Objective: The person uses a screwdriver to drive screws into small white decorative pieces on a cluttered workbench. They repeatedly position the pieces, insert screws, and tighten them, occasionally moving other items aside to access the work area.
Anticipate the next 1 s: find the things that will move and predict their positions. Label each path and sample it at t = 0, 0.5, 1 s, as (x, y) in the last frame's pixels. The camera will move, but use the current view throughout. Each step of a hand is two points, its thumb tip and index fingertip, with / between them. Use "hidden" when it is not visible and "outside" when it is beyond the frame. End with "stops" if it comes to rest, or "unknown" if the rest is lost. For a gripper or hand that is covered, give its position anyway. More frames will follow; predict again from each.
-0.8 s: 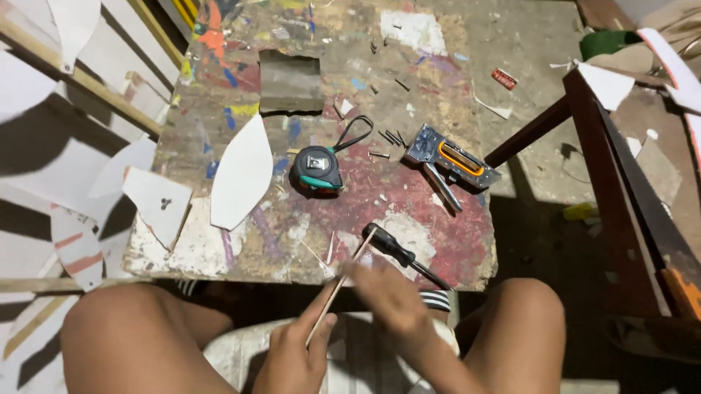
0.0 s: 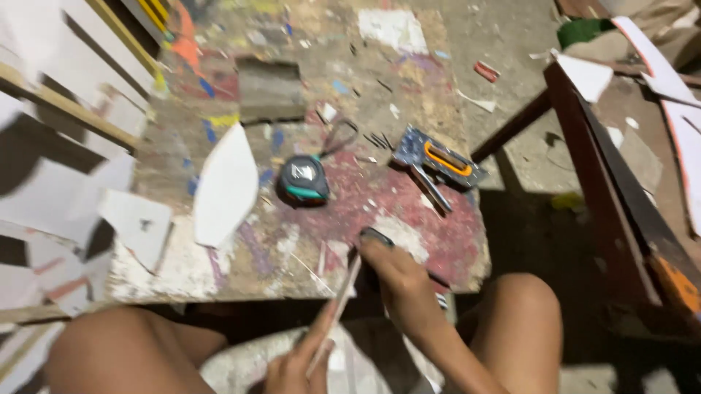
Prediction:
small piece of sandpaper: (355, 256) (354, 248) (331, 287)
left hand: (327, 339)/(329, 295) (322, 317)/(323, 280) (317, 344)/(329, 296)
right hand: (376, 265)/(359, 249) (370, 262)/(358, 239) (352, 307)/(340, 283)

